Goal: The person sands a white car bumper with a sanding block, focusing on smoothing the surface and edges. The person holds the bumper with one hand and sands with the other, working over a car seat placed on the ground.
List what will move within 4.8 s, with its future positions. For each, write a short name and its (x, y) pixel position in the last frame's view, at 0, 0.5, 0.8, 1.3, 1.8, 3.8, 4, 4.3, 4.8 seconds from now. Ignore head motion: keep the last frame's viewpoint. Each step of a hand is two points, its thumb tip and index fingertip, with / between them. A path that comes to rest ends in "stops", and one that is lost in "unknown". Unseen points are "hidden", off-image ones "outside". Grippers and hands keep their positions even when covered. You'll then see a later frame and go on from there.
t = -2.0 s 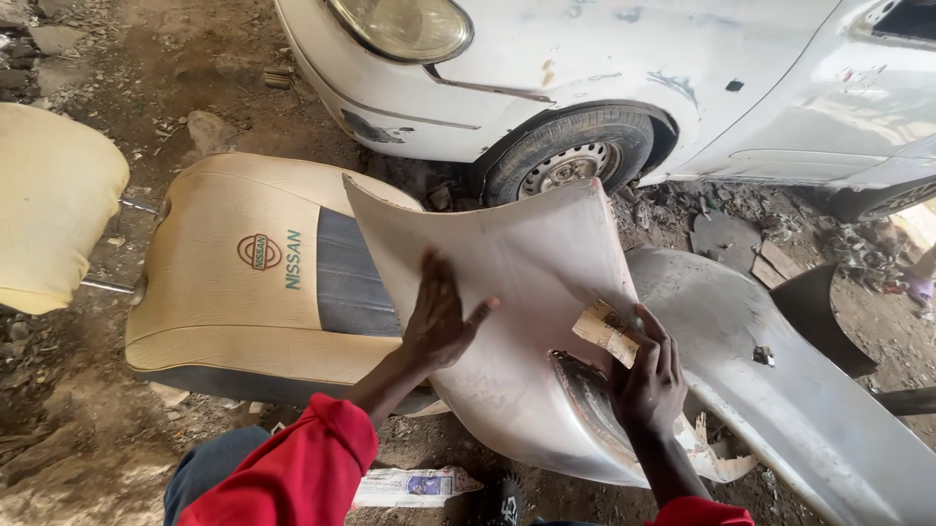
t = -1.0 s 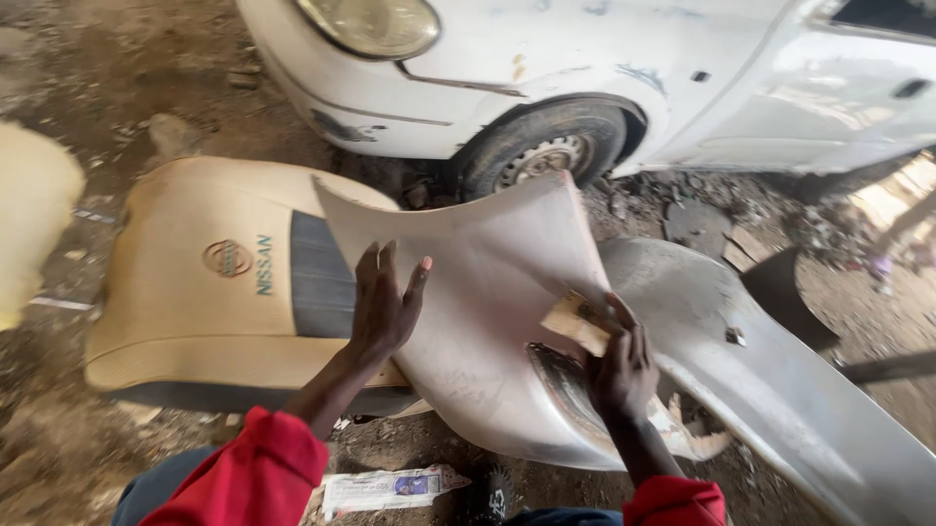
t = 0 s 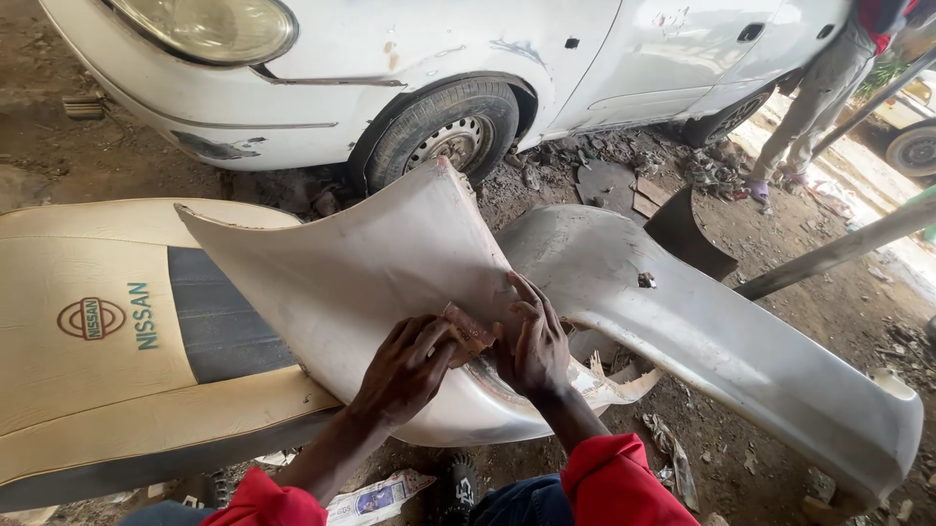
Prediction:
white car bumper with dark vent: (409, 310) (415, 311) (411, 305) (414, 321) (420, 309) (375, 303) stops
tan sandpaper sanding block: (467, 333) (470, 317) (436, 346) (443, 359) (402, 325) (286, 244) (341, 318) (268, 285) (156, 289)
left hand: (449, 345)/(450, 346) (453, 336)/(468, 314) (423, 385)/(441, 343) (439, 394)/(443, 349) (388, 359)/(403, 315) (281, 289)/(285, 236) (313, 363)/(343, 302) (258, 335)/(269, 275) (157, 330)/(162, 276)
right hand: (493, 322)/(509, 311) (505, 312)/(506, 312) (513, 311)/(514, 299) (600, 399)/(606, 370) (554, 388)/(566, 379) (514, 303)/(542, 335) (515, 304)/(545, 333) (514, 313)/(546, 334) (525, 307)/(557, 343)

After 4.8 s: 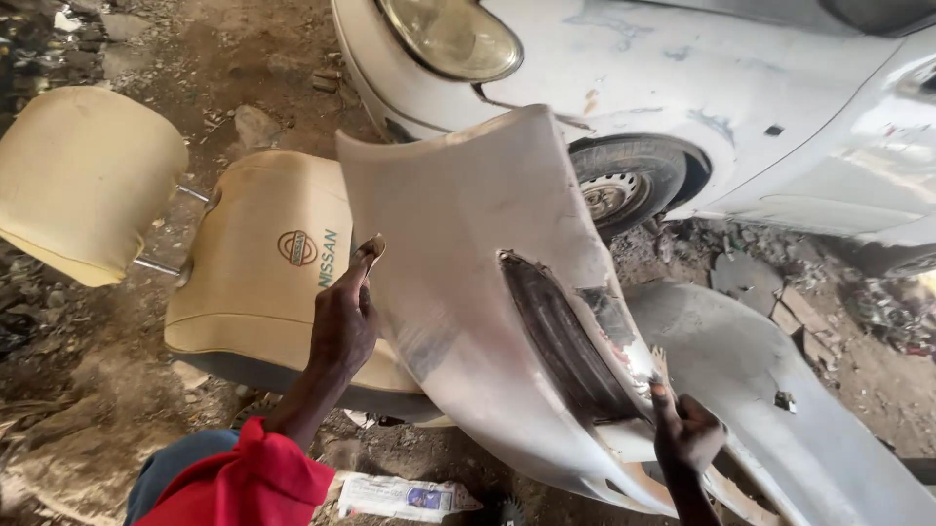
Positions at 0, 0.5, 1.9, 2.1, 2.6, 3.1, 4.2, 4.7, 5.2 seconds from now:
tan sandpaper sanding block: (371, 250) (378, 257) (485, 296) (485, 304) (478, 279) (503, 312) (487, 272) (506, 280) (499, 285)
left hand: (360, 282)/(379, 241) (362, 295)/(382, 249) (461, 339)/(485, 293) (461, 339)/(489, 297) (461, 316)/(486, 278) (485, 340)/(506, 304) (476, 310)/(493, 271) (486, 316)/(512, 279) (485, 318)/(500, 282)
right hand: (662, 382)/(684, 432) (661, 384)/(673, 430) (648, 368)/(667, 414) (648, 367)/(667, 414) (649, 370)/(666, 417) (646, 374)/(665, 413) (643, 374)/(678, 407) stops

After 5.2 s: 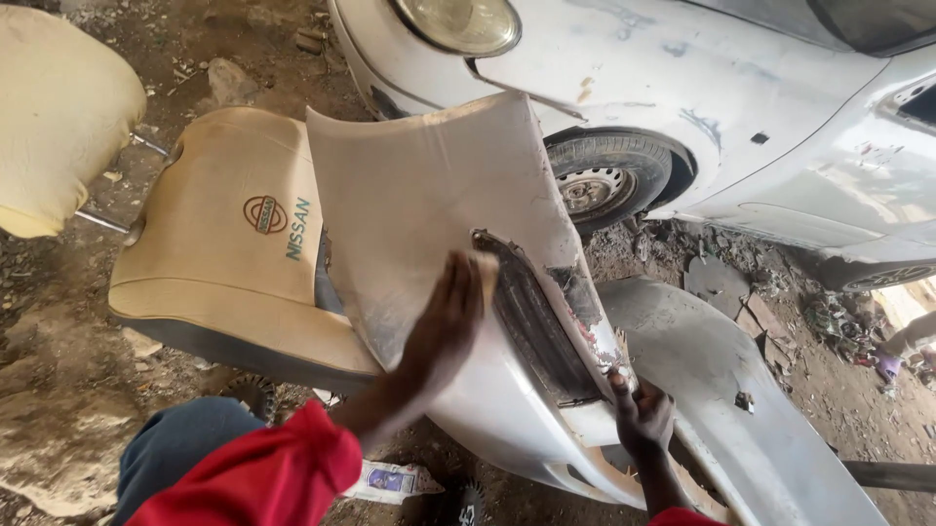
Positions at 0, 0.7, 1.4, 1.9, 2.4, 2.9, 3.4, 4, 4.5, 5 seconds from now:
tan sandpaper sanding block: (477, 270) (494, 317) (484, 302) (473, 278) (468, 257) (443, 244) (458, 266) (471, 276) (494, 295) (484, 280)
left hand: (459, 303)/(479, 267) (485, 349)/(508, 325) (467, 333)/(488, 301) (457, 326)/(477, 281) (458, 307)/(469, 266) (434, 287)/(458, 241) (431, 317)/(464, 267) (448, 320)/(476, 273) (473, 324)/(501, 295) (452, 321)/(489, 280)
right hand: (613, 372)/(644, 408) (614, 373)/(642, 407) (612, 373)/(636, 408) (611, 370)/(633, 412) (611, 374)/(634, 417) (612, 375)/(639, 412) (613, 369)/(640, 406) (613, 370)/(629, 402) (613, 371)/(625, 400) (615, 372)/(614, 387)

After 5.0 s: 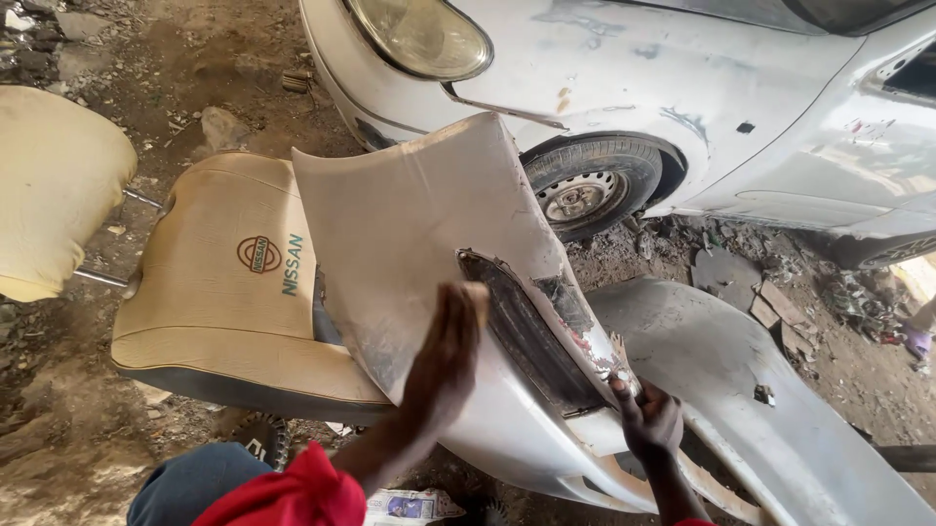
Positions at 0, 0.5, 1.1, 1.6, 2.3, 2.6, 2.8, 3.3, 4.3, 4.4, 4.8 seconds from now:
tan sandpaper sanding block: (469, 301) (454, 302) (457, 331) (445, 319) (426, 305) (428, 293) (423, 285) (422, 286) (418, 308) (430, 339) (433, 324)
left hand: (443, 344)/(473, 301) (431, 348)/(459, 297) (426, 378)/(457, 321) (420, 369)/(445, 324) (414, 356)/(429, 298) (411, 341)/(429, 289) (443, 313)/(426, 279) (418, 325)/(430, 285) (413, 362)/(419, 309) (420, 390)/(430, 335) (419, 382)/(433, 325)
right hand: (615, 381)/(618, 395) (615, 380)/(647, 412) (616, 381)/(645, 416) (615, 376)/(638, 409) (615, 378)/(643, 411) (616, 379)/(648, 413) (615, 379)/(640, 411) (615, 378)/(641, 411) (604, 379)/(630, 417) stops

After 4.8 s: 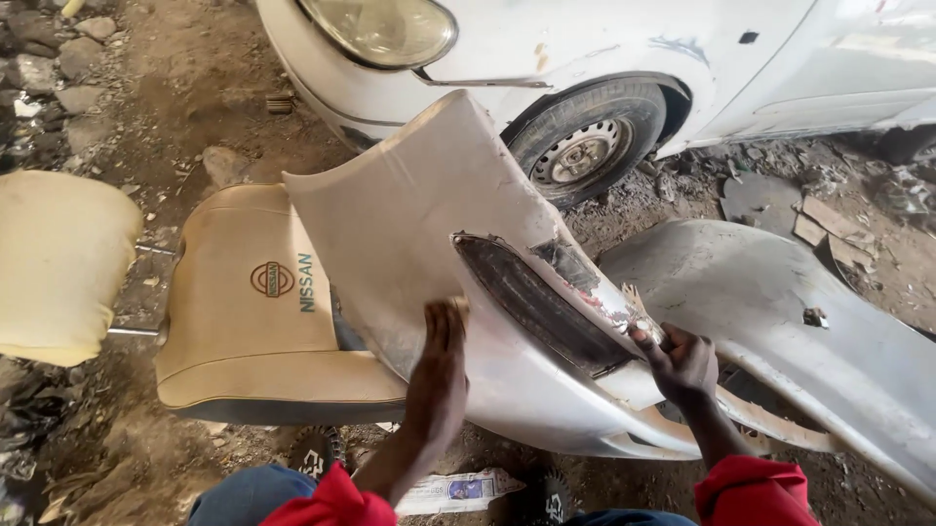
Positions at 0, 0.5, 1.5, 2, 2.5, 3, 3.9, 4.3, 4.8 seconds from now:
tan sandpaper sanding block: (450, 313) (456, 325) (439, 311) (404, 288) (436, 327) (406, 297) (435, 312) (436, 312) (437, 323)
left hand: (448, 371)/(450, 314) (436, 373)/(453, 311) (441, 374)/(437, 319) (410, 336)/(408, 290) (433, 372)/(431, 328) (409, 335)/(417, 302) (429, 358)/(441, 311) (422, 370)/(442, 311) (443, 349)/(443, 326)
right hand: (636, 330)/(667, 362) (632, 332)/(672, 361) (634, 330)/(666, 362) (633, 331)/(672, 363) (636, 328)/(670, 361) (639, 333)/(670, 363) (640, 333)/(688, 365) (641, 334)/(688, 364) (640, 324)/(677, 358)

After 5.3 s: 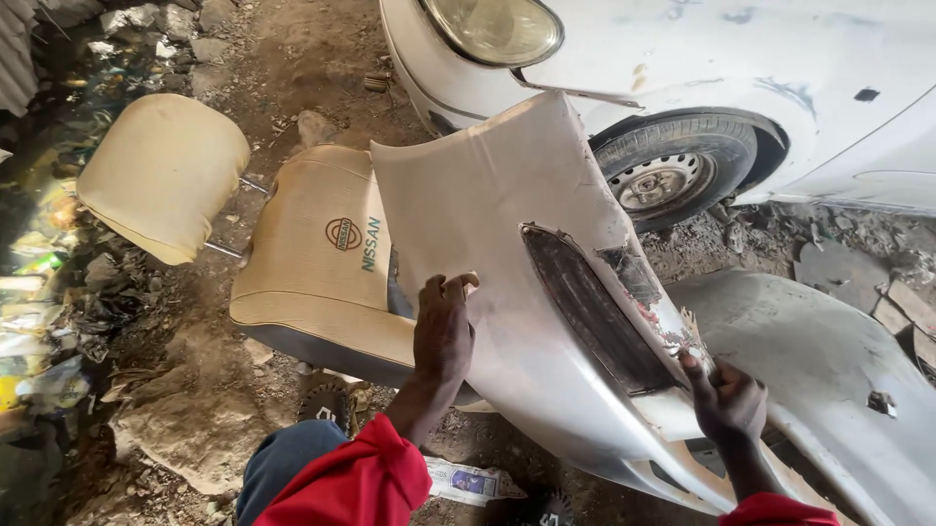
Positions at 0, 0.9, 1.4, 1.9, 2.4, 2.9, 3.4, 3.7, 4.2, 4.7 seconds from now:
tan sandpaper sanding block: (462, 285) (468, 293) (463, 280) (471, 307) (455, 299) (466, 322) (460, 314) (456, 310) (450, 315) (436, 295)
left hand: (451, 319)/(470, 284) (479, 329)/(487, 296) (487, 303)/(478, 274) (485, 329)/(479, 296) (476, 313)/(468, 299) (483, 342)/(475, 313) (470, 328)/(479, 304) (469, 330)/(472, 302) (466, 326)/(468, 302) (460, 309)/(442, 282)

